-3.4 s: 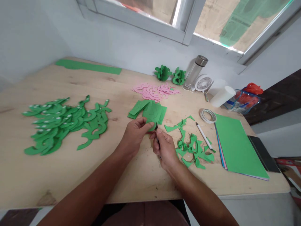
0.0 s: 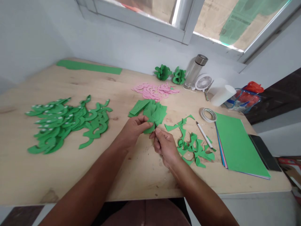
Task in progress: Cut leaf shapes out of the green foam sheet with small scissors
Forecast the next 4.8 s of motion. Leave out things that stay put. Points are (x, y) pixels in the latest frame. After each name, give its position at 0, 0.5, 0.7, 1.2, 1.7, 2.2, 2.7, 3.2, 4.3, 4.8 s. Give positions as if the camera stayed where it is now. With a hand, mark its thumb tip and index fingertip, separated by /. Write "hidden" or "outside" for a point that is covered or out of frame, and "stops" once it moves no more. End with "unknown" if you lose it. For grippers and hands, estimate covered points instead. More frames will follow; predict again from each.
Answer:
left hand: (155, 125)/(148, 128) (155, 125)/(147, 128) (155, 125)/(147, 128) (155, 125)/(148, 128) (154, 126)/(148, 128) (155, 125)/(148, 128) (155, 122)/(149, 124) (154, 121)/(149, 124) (154, 120)/(147, 121) (155, 120)/(147, 122)

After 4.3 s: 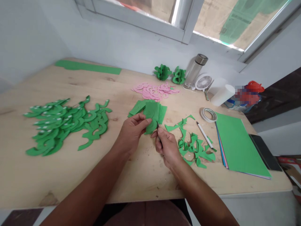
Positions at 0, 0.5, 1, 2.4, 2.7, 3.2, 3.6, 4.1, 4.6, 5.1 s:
folded green foam piece: (151, 117) (151, 117) (151, 116) (152, 117) (152, 117) (154, 117) (155, 118) (155, 117) (157, 119) (158, 120)
left hand: (154, 121)/(147, 122) (155, 121)/(147, 123) (154, 120)/(146, 122) (155, 121)/(147, 123) (156, 121)/(148, 124) (159, 122)/(150, 125) (160, 123)/(151, 128) (159, 124)/(153, 129) unknown
right hand: (158, 126)/(153, 139) (158, 126)/(153, 139) (158, 126)/(154, 138) (159, 126)/(154, 137) (159, 126)/(153, 138) (162, 126)/(156, 139) (162, 125)/(162, 142) stops

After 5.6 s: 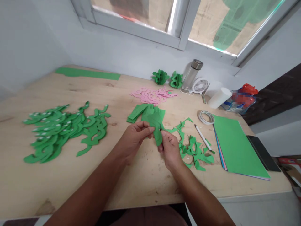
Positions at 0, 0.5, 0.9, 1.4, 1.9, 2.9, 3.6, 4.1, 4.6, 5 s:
right hand: (161, 129)/(159, 143) (159, 129)/(157, 146) (159, 130)/(157, 146) (159, 130)/(158, 146) (160, 130)/(158, 147) (161, 131)/(158, 150) (160, 131)/(159, 149) (159, 131)/(159, 148) (160, 130)/(155, 143) (159, 129)/(154, 142)

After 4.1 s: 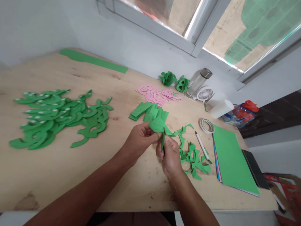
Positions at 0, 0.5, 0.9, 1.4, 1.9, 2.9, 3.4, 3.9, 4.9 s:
left hand: (166, 136)/(160, 138) (167, 136)/(160, 137) (167, 135)/(160, 137) (164, 131)/(158, 134) (164, 130)/(157, 133) (164, 132)/(158, 135) (165, 131)/(156, 134) (162, 129)/(154, 133) (162, 128)/(154, 133)
right hand: (165, 134)/(161, 152) (167, 134)/(158, 146) (165, 133)/(156, 144) (163, 133)/(158, 149) (164, 133)/(160, 150) (165, 133)/(159, 147) (164, 133)/(160, 150) stops

